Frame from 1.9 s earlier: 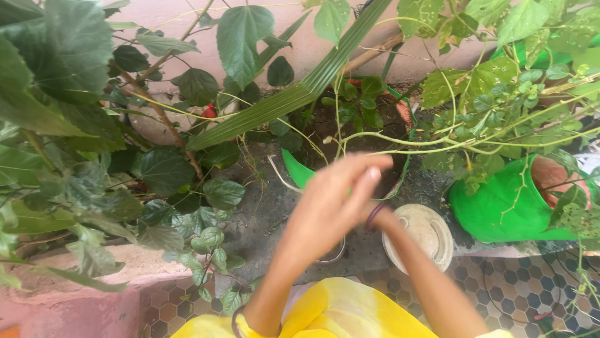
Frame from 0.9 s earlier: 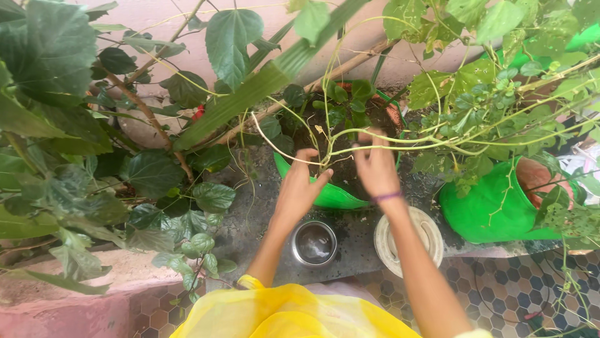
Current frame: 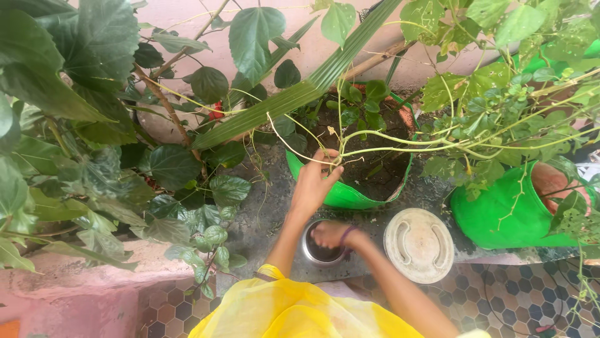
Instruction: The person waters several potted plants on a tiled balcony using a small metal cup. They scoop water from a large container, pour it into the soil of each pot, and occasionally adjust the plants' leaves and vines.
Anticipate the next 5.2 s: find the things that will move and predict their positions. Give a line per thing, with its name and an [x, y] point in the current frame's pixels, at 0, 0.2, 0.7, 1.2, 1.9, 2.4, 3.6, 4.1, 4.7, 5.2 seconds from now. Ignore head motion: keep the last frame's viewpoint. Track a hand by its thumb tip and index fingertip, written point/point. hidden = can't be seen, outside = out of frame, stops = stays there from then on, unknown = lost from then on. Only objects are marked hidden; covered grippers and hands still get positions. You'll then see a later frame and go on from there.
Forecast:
pale green trailing vine: [340, 155] [340, 154] [340, 157] [331, 154] [331, 156] [335, 156] [329, 158] stops
left hand: [341, 168]/[334, 154] [338, 166]/[333, 154] [336, 164]/[333, 154] [330, 160]/[334, 151] [332, 162]/[334, 153] [329, 162]/[334, 156] [332, 164]/[335, 157] [332, 163]/[333, 157] [328, 166]/[331, 157] [329, 166]/[332, 160]
right hand: [317, 236]/[318, 239] [343, 195]/[345, 200] [373, 124]/[375, 125] [368, 171]/[360, 172] [315, 241]/[317, 241] [376, 150]/[378, 159] [348, 197]/[344, 199] [318, 243]/[317, 243] [361, 172]/[363, 177] [376, 117]/[381, 133]

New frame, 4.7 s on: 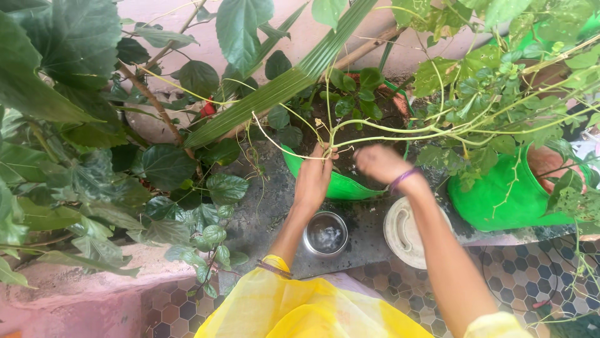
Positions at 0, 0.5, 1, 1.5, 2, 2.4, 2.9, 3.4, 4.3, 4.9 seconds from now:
right hand: [360, 163]/[362, 168] [375, 106]/[379, 122] [368, 120]/[369, 115] [325, 233]/[321, 236] [315, 234]/[319, 235] [353, 163]/[354, 175] [371, 113]/[373, 131] [364, 136]/[368, 132] [310, 226]/[312, 226] [354, 129]/[353, 140]

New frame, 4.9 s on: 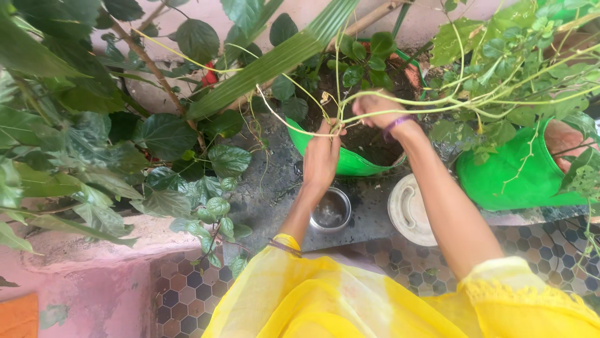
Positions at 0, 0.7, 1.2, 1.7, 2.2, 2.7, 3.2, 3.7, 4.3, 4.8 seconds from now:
pale green trailing vine: [339, 121] [341, 124] [342, 125] [340, 125] [339, 128] [338, 127] [340, 131] stops
right hand: [364, 106]/[363, 117] [369, 138]/[356, 137] [318, 212]/[315, 209] [354, 181]/[351, 182] [412, 80]/[417, 63] [332, 201]/[328, 198] [319, 210]/[316, 207] [364, 149]/[365, 151] [374, 55]/[365, 49] [344, 199]/[335, 205]

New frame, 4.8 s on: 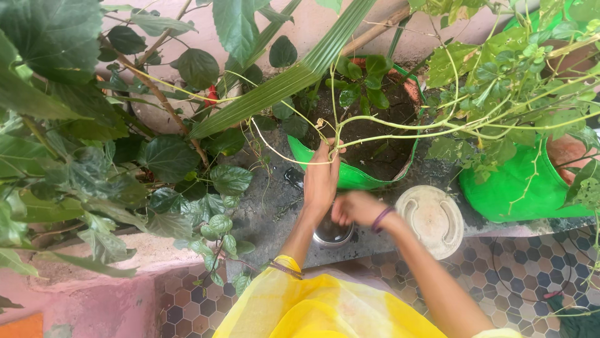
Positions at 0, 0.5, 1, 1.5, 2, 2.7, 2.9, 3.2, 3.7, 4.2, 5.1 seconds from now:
pale green trailing vine: [337, 145] [338, 147] [333, 146] [336, 150] [335, 149] [337, 152] [334, 150] [333, 154] [333, 154] [334, 156] [338, 157]
left hand: [334, 152]/[336, 142] [336, 154]/[337, 145] [332, 154]/[334, 145] [335, 158]/[337, 150] [334, 157]/[335, 147] [335, 160]/[336, 150] [333, 158]/[334, 150] [333, 161]/[333, 153] stops
right hand: [345, 210]/[337, 216] [311, 219]/[313, 219] [366, 148]/[365, 159] [385, 118]/[382, 112] [331, 227]/[328, 230] [333, 216]/[335, 221] [358, 162]/[359, 172] [381, 116]/[382, 132] [388, 105]/[382, 117] [367, 176]/[359, 176] [337, 215]/[340, 223]

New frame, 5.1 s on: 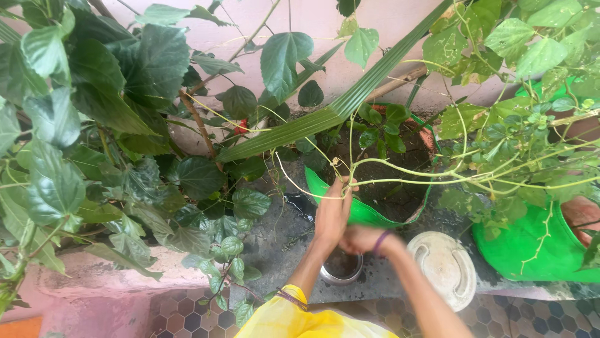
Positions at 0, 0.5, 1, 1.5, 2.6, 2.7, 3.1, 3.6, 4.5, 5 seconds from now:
right hand: [344, 240]/[347, 249] [393, 156]/[397, 173] [397, 148]/[395, 157] [352, 237]/[346, 242] [394, 182]/[395, 195] [398, 171]/[404, 186] [409, 159]/[410, 173] [407, 156]/[404, 167] [322, 248]/[322, 247] [389, 192]/[386, 197]

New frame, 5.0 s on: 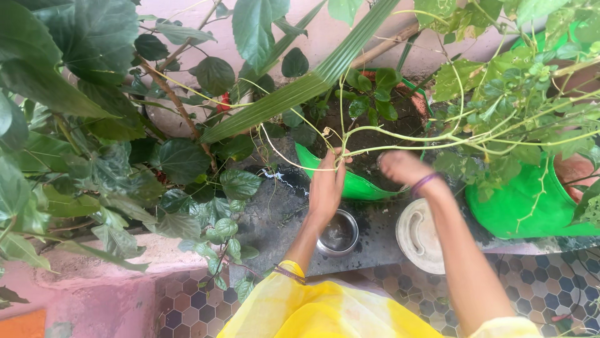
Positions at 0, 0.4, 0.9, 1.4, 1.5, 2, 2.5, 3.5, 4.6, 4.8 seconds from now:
right hand: [384, 167]/[380, 172] [405, 129]/[406, 119] [345, 218]/[336, 219] [315, 225]/[315, 222] [322, 230]/[325, 234] [402, 105]/[399, 98] [343, 209]/[337, 213] [360, 161]/[359, 165] [325, 233]/[323, 231] [317, 227]/[316, 226]

